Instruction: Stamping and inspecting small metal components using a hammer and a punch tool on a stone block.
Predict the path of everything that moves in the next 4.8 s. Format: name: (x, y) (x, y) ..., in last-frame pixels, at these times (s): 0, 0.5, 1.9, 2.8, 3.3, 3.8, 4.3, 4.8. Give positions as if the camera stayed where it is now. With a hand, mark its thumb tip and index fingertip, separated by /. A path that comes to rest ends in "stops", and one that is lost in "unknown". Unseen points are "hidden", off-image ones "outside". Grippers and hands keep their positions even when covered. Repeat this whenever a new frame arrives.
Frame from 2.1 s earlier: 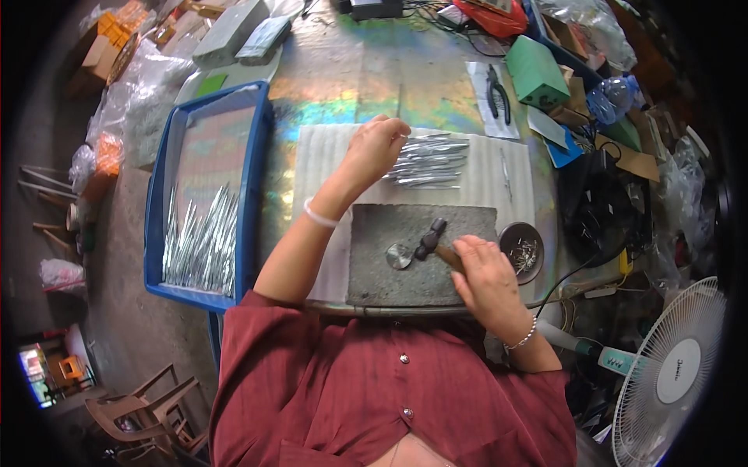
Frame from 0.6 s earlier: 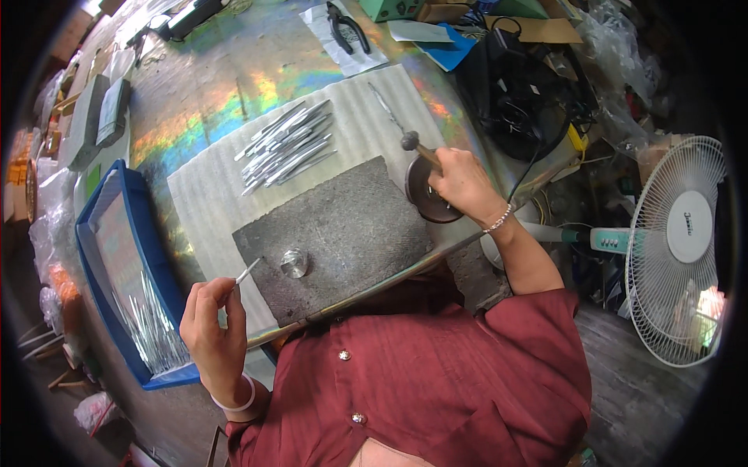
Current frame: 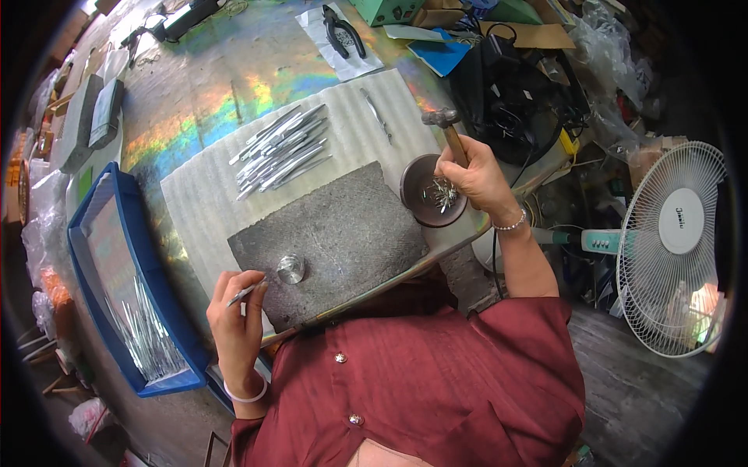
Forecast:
ball-peen hammer with wooden handle: (450, 135) (397, 180) (311, 247) (323, 234) (323, 238) (322, 237) (320, 237) (314, 236)
slim silver metal handle: (243, 293) (245, 291) (241, 302) (255, 290) (256, 292) (250, 288) (256, 290) (283, 305)
left hand: (260, 285)/(257, 277) (274, 292)/(280, 285) (246, 300)/(256, 290) (287, 280)/(286, 276) (285, 280)/(284, 275) (282, 278)/(283, 273) (285, 278)/(285, 275) (287, 283)/(288, 276)
right hand: (442, 165)/(444, 166) (381, 222)/(379, 215) (307, 288)/(298, 257) (331, 265)/(322, 242) (331, 268)/(323, 243) (330, 264)/(319, 244) (329, 264)/(319, 244) (323, 270)/(314, 248)

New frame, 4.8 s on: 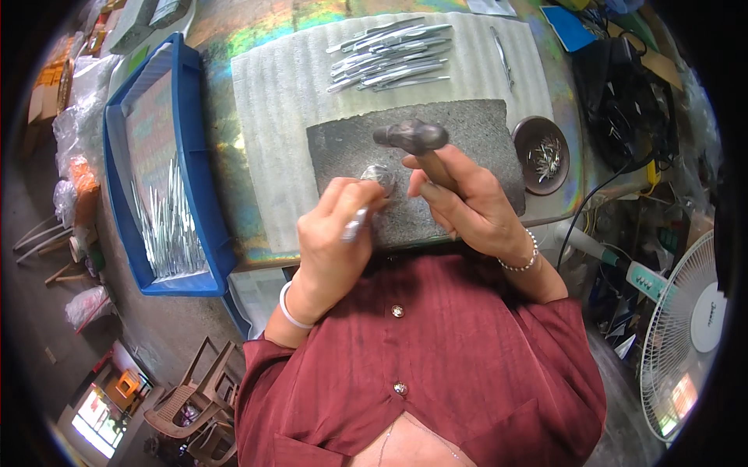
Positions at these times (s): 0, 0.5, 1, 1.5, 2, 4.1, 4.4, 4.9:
ball-peen hammer with wooden handle: (424, 153) (394, 221) (448, 239) (441, 236) (650, 448) (428, 143) stops
slim silver metal handle: (356, 222) (377, 211) (399, 201) (398, 199) (403, 202) (371, 197) (370, 214) (373, 222)
pointed steel tweezers: (503, 58) (503, 58) (503, 58) (503, 58) (503, 58) (400, 200) (382, 207) (388, 208)
left hand: (369, 198)/(376, 190) (385, 213)/(390, 203) (380, 201)/(382, 194) (381, 201)/(386, 193) (379, 200)/(382, 195) (363, 217)/(369, 200) (373, 230)/(373, 215) (381, 238)/(378, 233)
right hand: (424, 195)/(419, 167) (424, 260)/(405, 230) (494, 273)/(459, 226) (495, 280)/(475, 243) (516, 320)/(521, 268) (382, 217)/(382, 203) (366, 226)/(371, 206) (377, 219)/(382, 214)

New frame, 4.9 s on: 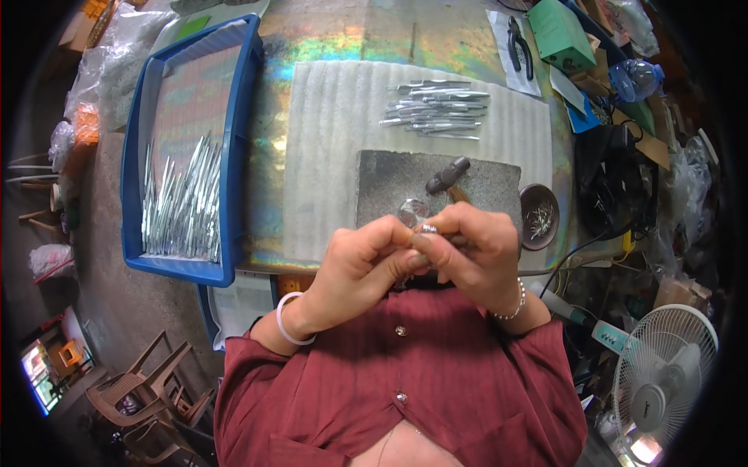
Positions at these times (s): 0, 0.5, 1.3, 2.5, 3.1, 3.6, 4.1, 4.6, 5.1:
slim silver metal handle: (413, 239) (415, 266) (420, 279) (428, 278) (370, 234) (320, 198) (392, 183) (380, 231) (369, 273)
pointed steel tweezers: (428, 230) (418, 249) (429, 258) (442, 257) (526, 179) hidden hidden hidden (520, 135)
left hand: (418, 254)/(415, 249) (428, 235)/(418, 242) (441, 247)/(429, 254) (456, 246)/(438, 249) (425, 219)/(406, 228) (318, 194)/(322, 184) (363, 184)/(366, 181) (401, 222)/(395, 222) (373, 277)/(378, 274)
right hand: (423, 236)/(427, 233) (427, 194)/(434, 212) (445, 206)/(447, 225) (463, 206)/(452, 220) (542, 133)/(537, 148) (507, 93)/(518, 86) (417, 185)/(408, 181) (386, 192)/(386, 196) (364, 244)/(363, 242)

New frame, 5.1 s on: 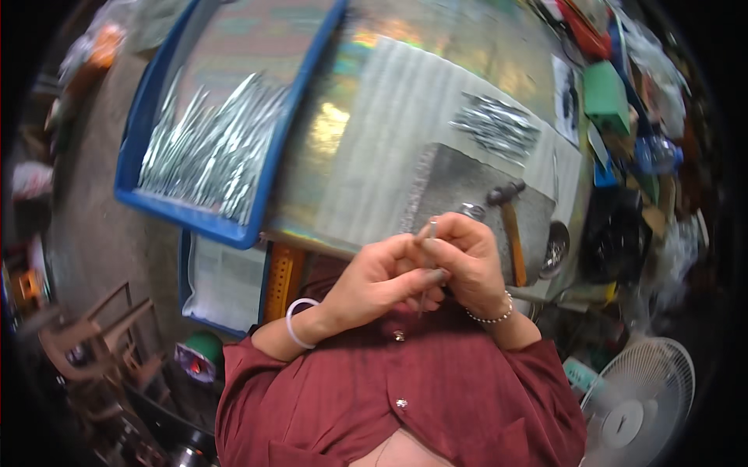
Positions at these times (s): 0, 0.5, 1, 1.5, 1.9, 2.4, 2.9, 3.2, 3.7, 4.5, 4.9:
ball-peen hammer with wooden handle: (510, 222) (510, 222) (510, 222) (510, 222) (510, 222) (507, 206) (507, 212) (507, 210) (543, 225) (558, 232) (568, 239)
slim silver metal handle: (428, 266) (440, 264) (448, 264) (448, 269) (416, 213) (391, 104) hidden hidden hidden (386, 124) (386, 124)
slim silver metal handle: hidden hidden hidden hidden hidden hidden hidden (502, 108) (521, 94) (439, 213) (413, 203)
left hand: (434, 272)/(435, 269) (445, 273)/(449, 269) (450, 272)/(457, 264) (453, 274)/(458, 269) (409, 212)/(420, 208) (397, 115)/(391, 107) (492, 95)/(490, 85) (488, 103)/(479, 94) (503, 93)/(499, 87) (438, 218)/(446, 211) (427, 218)/(431, 211)
right hand: (432, 236)/(427, 235) (442, 240)/(440, 247) (450, 238)/(451, 247) (453, 240)/(452, 250) (461, 247)/(460, 226) (505, 238)/(523, 203) (504, 244)/(519, 211) (505, 235)/(517, 209) (542, 240)/(554, 220) (554, 244)/(558, 245) (561, 246)/(561, 250)

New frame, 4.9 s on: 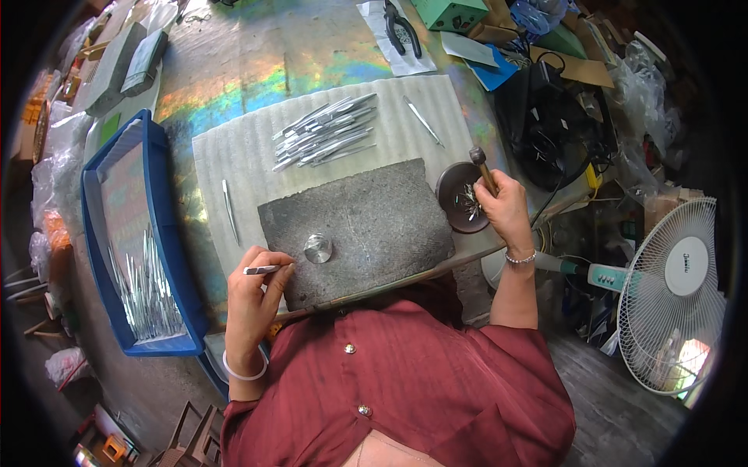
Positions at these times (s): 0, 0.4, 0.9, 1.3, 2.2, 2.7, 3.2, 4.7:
ball-peen hammer with wooden handle: (485, 172) (494, 169) (430, 183) (396, 193) (324, 227) (330, 231) (339, 230) (360, 217)
slim silver metal handle: (267, 270) (254, 281) (271, 267) (295, 256) (270, 261) (277, 266) (259, 270) (282, 261)
left hand: (288, 270)/(286, 265) (294, 277)/(294, 269) (313, 270)/(318, 263) (328, 273)/(329, 270) (280, 264)/(291, 260) (282, 264)/(293, 263) (263, 269)/(274, 265) (309, 257)/(312, 251)
right hand: (479, 185)/(485, 187) (478, 188)/(479, 187) (417, 217)/(421, 212) (386, 224)/(386, 207) (314, 260)/(316, 255) (308, 267)/(313, 257) (328, 275)/(324, 232) (363, 243)/(352, 209)

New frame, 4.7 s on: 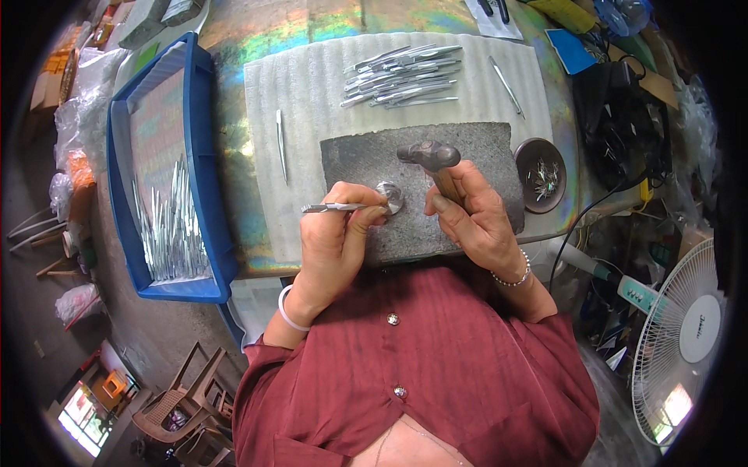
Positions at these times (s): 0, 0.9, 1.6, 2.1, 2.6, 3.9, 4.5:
ball-peen hammer with wooden handle: (439, 172) (415, 256) (452, 262) (545, 312) (420, 276) (449, 177) (449, 177)
slim silver metal handle: (341, 208) hidden (408, 222) (411, 219) (403, 218) (299, 214) (366, 194)
pointed steel tweezers: (506, 85) (506, 85) (506, 85) (506, 85) (506, 85) (499, 72) (483, 152)
left hand: (374, 207)/(379, 201) (391, 231)/(399, 214) (386, 220)/(394, 211) (387, 218)/(394, 211) (386, 219)/(393, 213) (324, 223)/(335, 212) (364, 218)/(372, 186)
right hand: (438, 201)/(431, 162) (408, 269)/(402, 245) (488, 290)/(470, 247) (509, 342)/(513, 298) (506, 339)/(492, 300) (503, 79)/(505, 58) (491, 171)/(483, 155)

